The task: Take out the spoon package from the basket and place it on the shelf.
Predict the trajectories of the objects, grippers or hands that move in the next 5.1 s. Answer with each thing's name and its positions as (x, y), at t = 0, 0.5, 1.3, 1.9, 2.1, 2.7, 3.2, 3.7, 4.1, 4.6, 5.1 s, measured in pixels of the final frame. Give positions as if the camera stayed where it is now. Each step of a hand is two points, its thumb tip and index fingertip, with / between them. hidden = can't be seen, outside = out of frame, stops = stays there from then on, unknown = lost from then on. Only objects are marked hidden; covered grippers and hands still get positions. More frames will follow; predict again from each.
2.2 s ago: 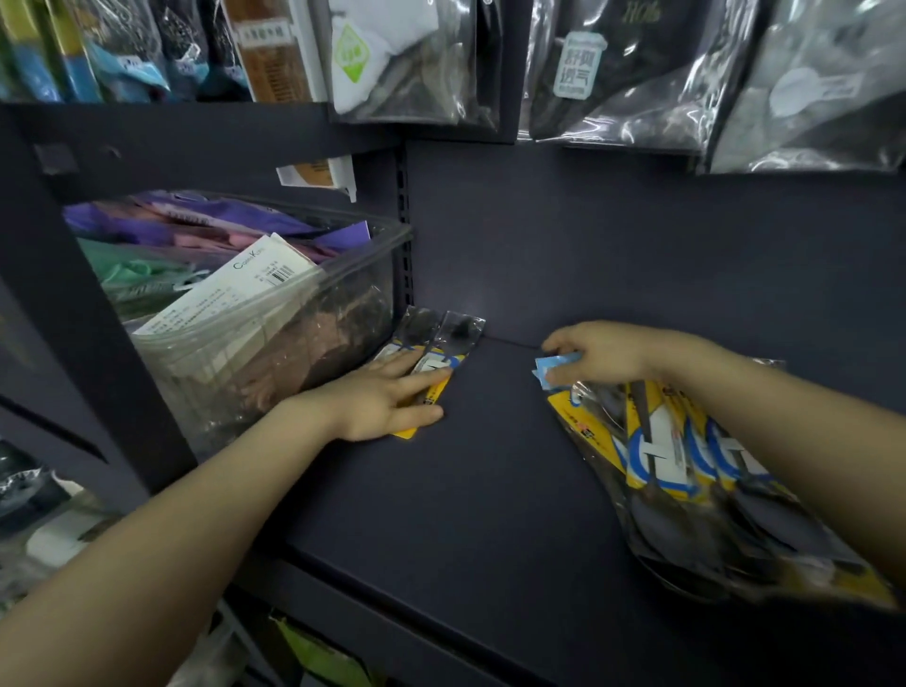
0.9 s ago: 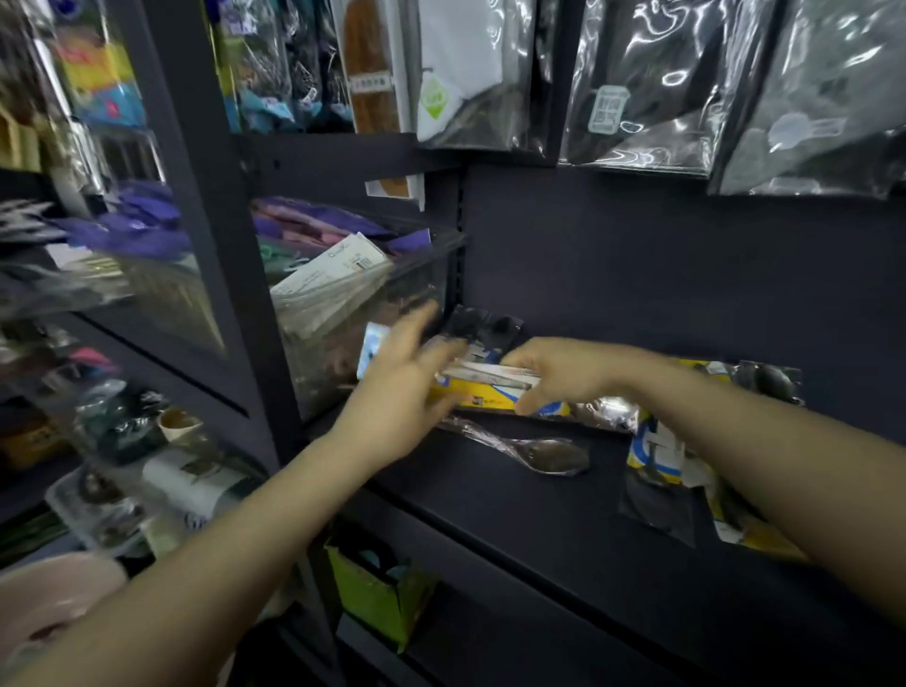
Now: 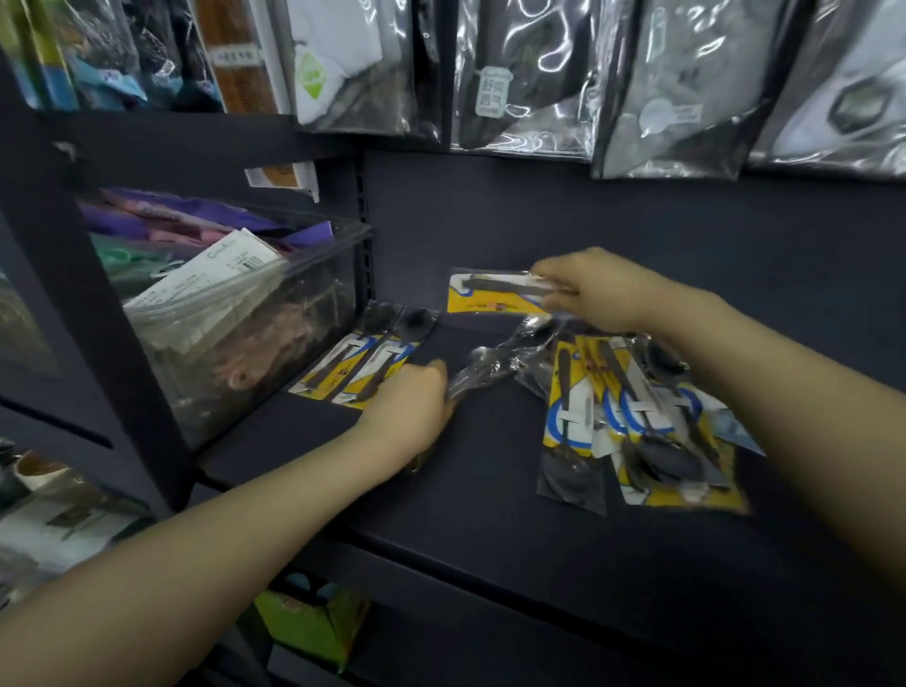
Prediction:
yellow-card spoon package: (517, 293) (437, 406) (311, 384) (301, 394) (302, 400) (289, 393) (284, 402) stops
large spoon in clear sleeve with blue tag: (474, 375) (448, 424) (448, 424) (448, 424) (448, 424) (448, 424) (448, 424) (698, 491) (722, 504) (741, 497) (741, 497)
large spoon in clear sleeve with blue tag: hidden hidden (461, 363) (434, 354) (428, 352) (412, 347) (481, 356) (602, 398) stops
left hand: (453, 388)/(434, 379) (472, 351)/(453, 355) (308, 370)/(299, 334) (269, 429)/(307, 402) (316, 399)/(318, 378) (354, 428)/(347, 382) (435, 470)/(457, 405) (601, 455)/(584, 444) (750, 502)/(682, 392) (797, 438)/(782, 343) (662, 436)/(632, 459)
right hand: (537, 298)/(536, 294) (477, 380)/(474, 381) (481, 375)/(478, 376) (387, 338)/(387, 321) (389, 367)/(385, 345) (384, 346)/(381, 334) (499, 369)/(490, 359) (612, 409)/(585, 381) (768, 461)/(848, 485) (853, 422)/(833, 418) (745, 446)/(816, 466)

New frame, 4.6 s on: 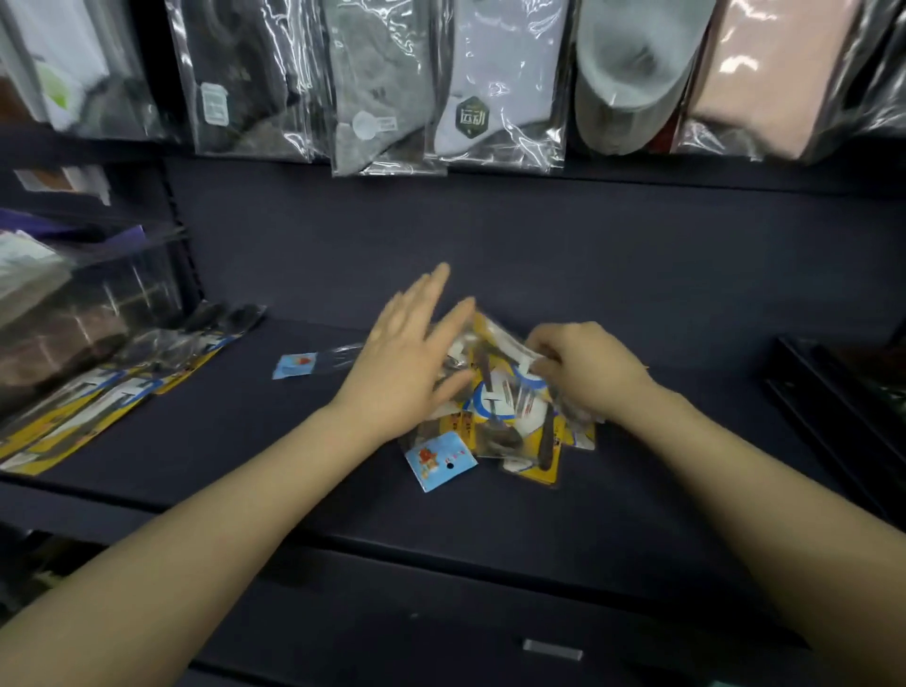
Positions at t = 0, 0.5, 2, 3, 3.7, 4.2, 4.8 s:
yellow-card spoon package: hidden (371, 397) (209, 436) (250, 410) (207, 403) (166, 397) (155, 407)
large spoon in clear sleeve with blue tag: (347, 354) (347, 354) hidden hidden hidden (316, 350) (451, 348)
left hand: (473, 369)/(468, 299) (384, 381)/(350, 399) (71, 435)/(165, 403) (221, 355)/(238, 350) (115, 449)/(180, 391) (98, 433)/(179, 386) (341, 388)/(373, 356)
right hand: (541, 358)/(531, 358) (470, 387)/(515, 395) (210, 388)/(233, 351) (264, 332)/(260, 331) (200, 375)/(234, 347) (296, 369)/(299, 337) (451, 360)/(441, 358)

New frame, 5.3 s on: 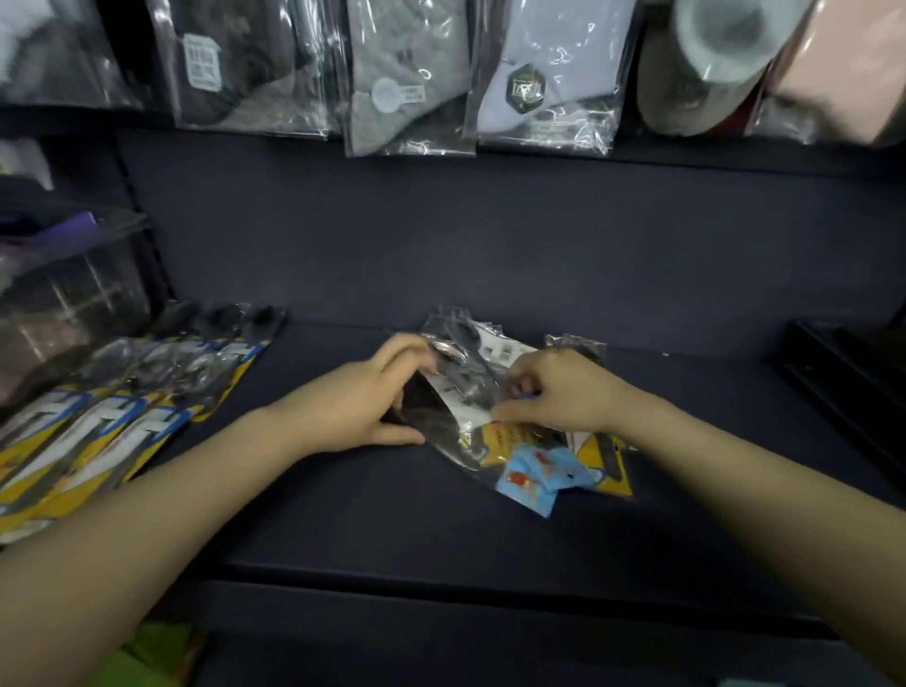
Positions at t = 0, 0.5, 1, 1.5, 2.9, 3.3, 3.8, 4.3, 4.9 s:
yellow-card spoon package: hidden hidden hidden hidden hidden hidden (437, 400) (249, 450) (212, 452)
yellow-card spoon package: hidden hidden hidden hidden (565, 424) (537, 409) (481, 388) (279, 411) (254, 369)
large spoon in clear sleeve with blue tag: (474, 439) (518, 353) (670, 413) (701, 432) (698, 408) (698, 408) (698, 408) (698, 408) hidden
large spoon in clear sleeve with blue tag: (495, 397) (544, 361) (689, 419) (722, 440) (740, 424) (740, 424) (740, 424) hidden hidden
left hand: (424, 434)/(443, 371) (427, 387)/(449, 391) (598, 337)/(595, 313) (545, 398)/(550, 370) (490, 376)/(501, 357) (470, 384)/(466, 380) (436, 326)/(436, 324) (285, 368)/(280, 394) (226, 388)/(215, 354)
right hand: (489, 410)/(528, 402) (519, 336)/(521, 354) (617, 374)/(606, 393) (653, 365)/(672, 357) (619, 380)/(631, 369) (524, 412)/(529, 376) (454, 342)/(442, 355) (331, 316)/(325, 324) (310, 316)/(313, 322)

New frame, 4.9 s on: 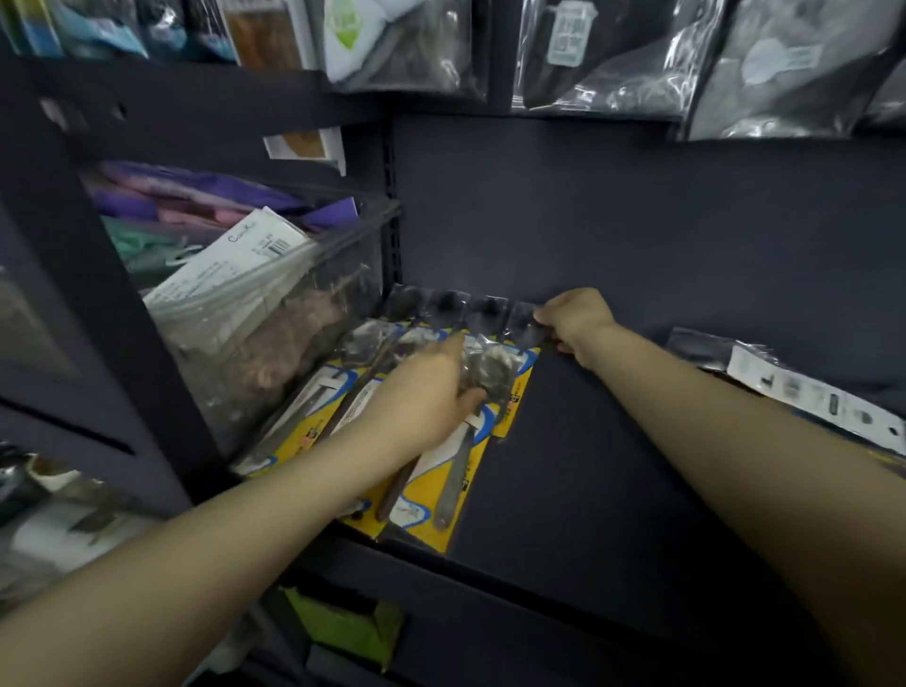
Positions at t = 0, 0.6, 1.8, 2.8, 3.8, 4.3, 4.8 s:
yellow-card spoon package: (456, 446) (472, 457) (472, 446) stops
yellow-card spoon package: (518, 371) (520, 366) (537, 354) stops
yellow-card spoon package: hidden hidden (741, 438) (541, 502) (556, 491) stops
yellow-card spoon package: hidden hidden (822, 420) (563, 362) (566, 354) stops
yellow-card spoon package: hidden hidden hidden hidden (738, 429) (857, 365) (640, 401)
yellow-card spoon package: hidden hidden hidden hidden hidden (803, 458) (729, 436)
left hand: (483, 386)/(463, 347) (509, 507)/(503, 423) (690, 363)/(665, 362) (601, 516)/(575, 424) (677, 455)/(657, 394) (829, 387)/(794, 386) (653, 415)/(629, 377)
right hand: (534, 313)/(543, 321) (490, 338)/(489, 338) (826, 310)/(802, 311) (568, 381)/(543, 374) (764, 397)/(755, 355) (841, 289)/(871, 308) (717, 389)/(752, 360)

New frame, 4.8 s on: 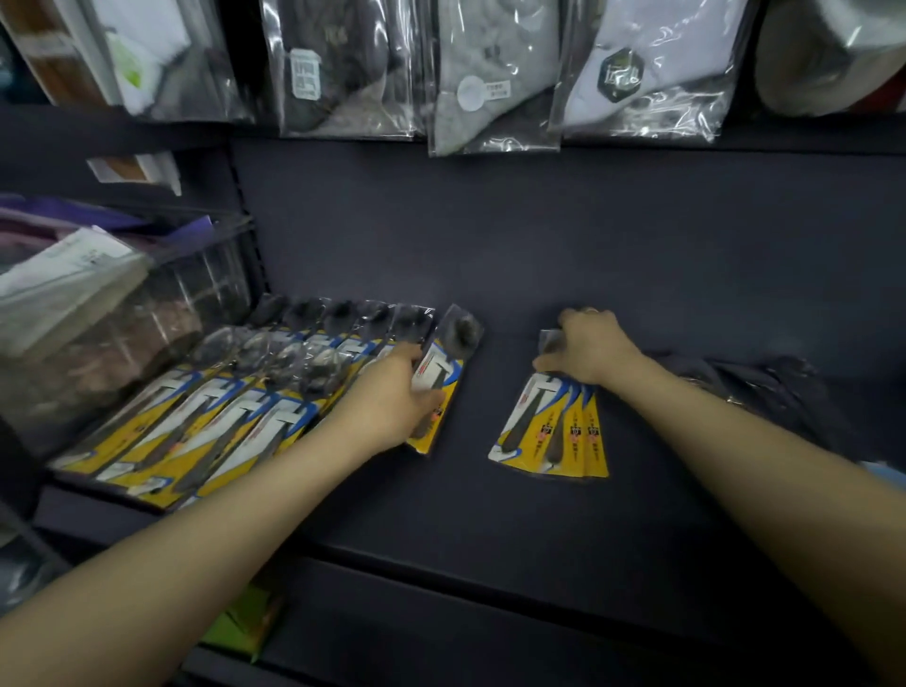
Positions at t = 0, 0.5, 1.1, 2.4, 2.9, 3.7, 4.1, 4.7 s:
yellow-card spoon package: (315, 449) (315, 449) (331, 435) (341, 431) stops
yellow-card spoon package: (440, 377) (439, 374) (438, 351) stops
yellow-card spoon package: (531, 404) (463, 421) (394, 453) (388, 428) stops
yellow-card spoon package: (566, 418) (566, 418) (566, 418) (543, 420) (512, 492) (408, 466) (418, 459) (417, 458)
yellow-card spoon package: (592, 422) (592, 422) (592, 422) (573, 422) (551, 346) (483, 384) (490, 379) (479, 370)
left hand: (444, 387)/(433, 358) (435, 372)/(440, 362) (307, 541)/(367, 425) (516, 413)/(519, 382) (530, 435)/(529, 413) (424, 515)/(449, 419) (442, 496)/(457, 417) (434, 526)/(471, 414)
right hand: (528, 365)/(563, 340) (476, 317)/(478, 323) (420, 369)/(430, 374) (557, 349)/(558, 342) (589, 270)/(592, 280) (470, 370)/(472, 374) (466, 348)/(477, 367) (492, 389)/(474, 405)

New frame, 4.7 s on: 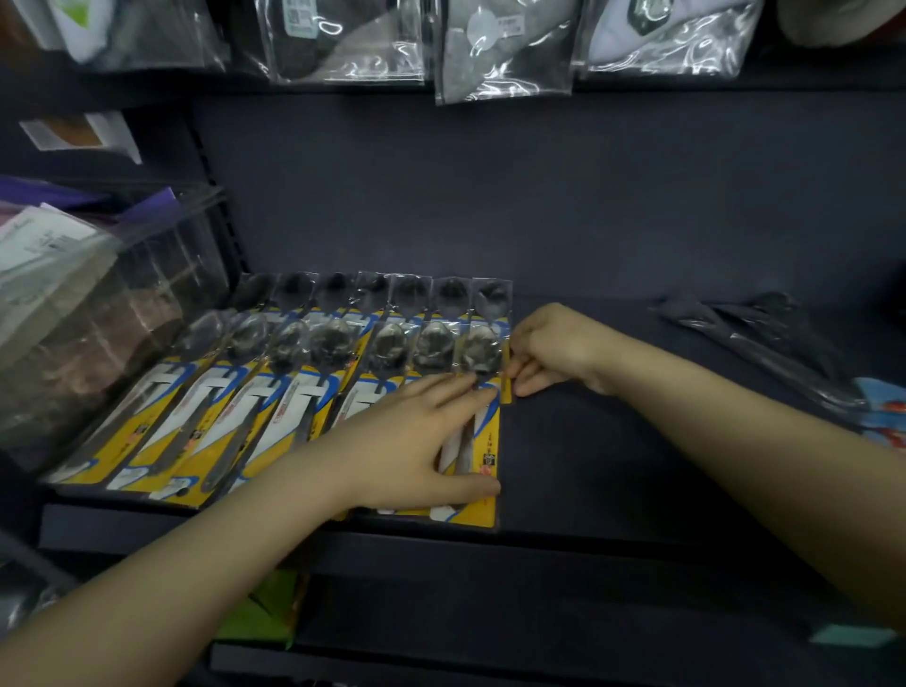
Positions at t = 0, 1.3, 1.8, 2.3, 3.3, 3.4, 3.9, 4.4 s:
large spoon in clear sleeve with blue tag: (779, 361) (779, 361) (779, 361) (779, 361) (779, 361) (779, 361) (819, 383) (704, 443)
large spoon in clear sleeve with blue tag: (807, 354) (807, 354) (807, 354) (807, 354) (807, 354) (807, 354) outside outside
small spoon in clear sleeve with blue tag: hidden (590, 368) (548, 365) (543, 354) (529, 359) (534, 346) stops
small spoon in clear sleeve with blue tag: hidden (598, 355) (562, 348) (574, 377) (577, 365) (578, 366) (578, 322) (578, 322)
left hand: (499, 486)/(504, 375) (609, 320)/(632, 324) (579, 361)/(569, 308) (567, 374)/(554, 333) (541, 483)/(535, 397) (555, 468)/(548, 383) (697, 383)/(689, 373) (636, 326)/(669, 359)
right hand: (514, 349)/(501, 366) (641, 298)/(643, 333) (565, 301)/(574, 307) (562, 314)/(579, 317) (514, 362)/(508, 320) (573, 318)/(575, 288) (755, 353)/(763, 372) (664, 367)/(658, 396)

